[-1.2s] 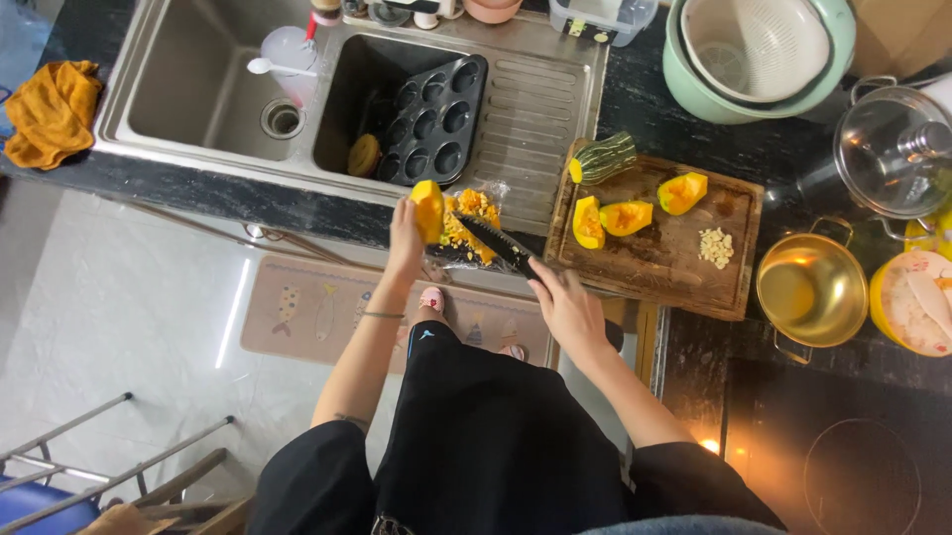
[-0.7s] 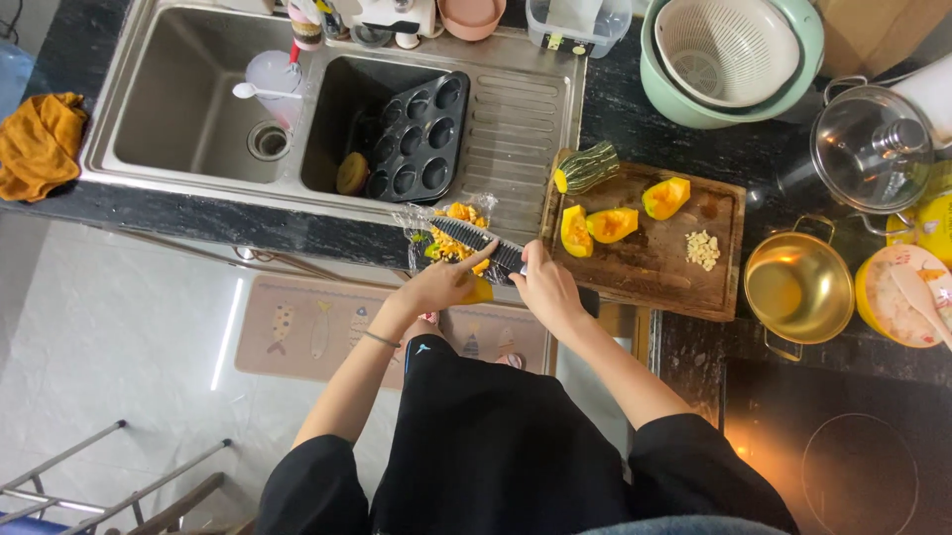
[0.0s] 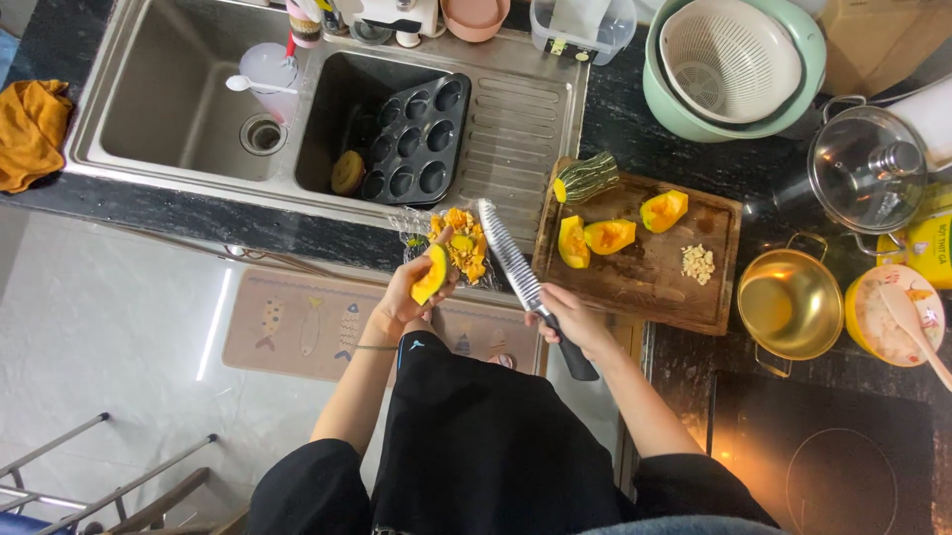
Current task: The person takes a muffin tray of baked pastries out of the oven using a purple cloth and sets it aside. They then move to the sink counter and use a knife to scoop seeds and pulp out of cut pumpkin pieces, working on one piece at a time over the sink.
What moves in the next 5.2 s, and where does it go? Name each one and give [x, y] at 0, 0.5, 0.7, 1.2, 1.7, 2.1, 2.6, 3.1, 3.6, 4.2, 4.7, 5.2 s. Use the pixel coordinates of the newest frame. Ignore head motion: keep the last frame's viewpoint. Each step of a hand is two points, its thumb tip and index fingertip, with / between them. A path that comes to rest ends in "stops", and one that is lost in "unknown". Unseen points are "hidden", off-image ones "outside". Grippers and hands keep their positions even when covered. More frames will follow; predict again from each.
black-handled kitchen knife: [527, 282] [495, 260] [508, 278] [510, 255] [698, 242] [694, 223] [687, 219] [646, 274] hidden hidden hidden hidden
yellow pumpkin wedge: [431, 275] [405, 270] [407, 263] [442, 271] [617, 240] [638, 237] [620, 267] [620, 267] hidden hidden hidden hidden
left hand: [433, 259]/[448, 229] [407, 259]/[446, 238] [408, 255]/[439, 236] [436, 253]/[449, 246] [616, 246]/[610, 224] [631, 256]/[636, 226] [531, 235]/[541, 232] [250, 223]/[285, 211] [189, 134]/[203, 137] [223, 135]/[227, 125] outside/[1, 159] outside
right hand: [541, 294]/[526, 295] [524, 295]/[521, 286] [522, 300]/[518, 284] [540, 302]/[539, 274] [678, 284]/[668, 274] [663, 257]/[680, 239] [662, 240]/[670, 236] [465, 255]/[458, 233] [276, 114]/[270, 81] [300, 95]/[312, 93] [197, 202]/[160, 205] outside

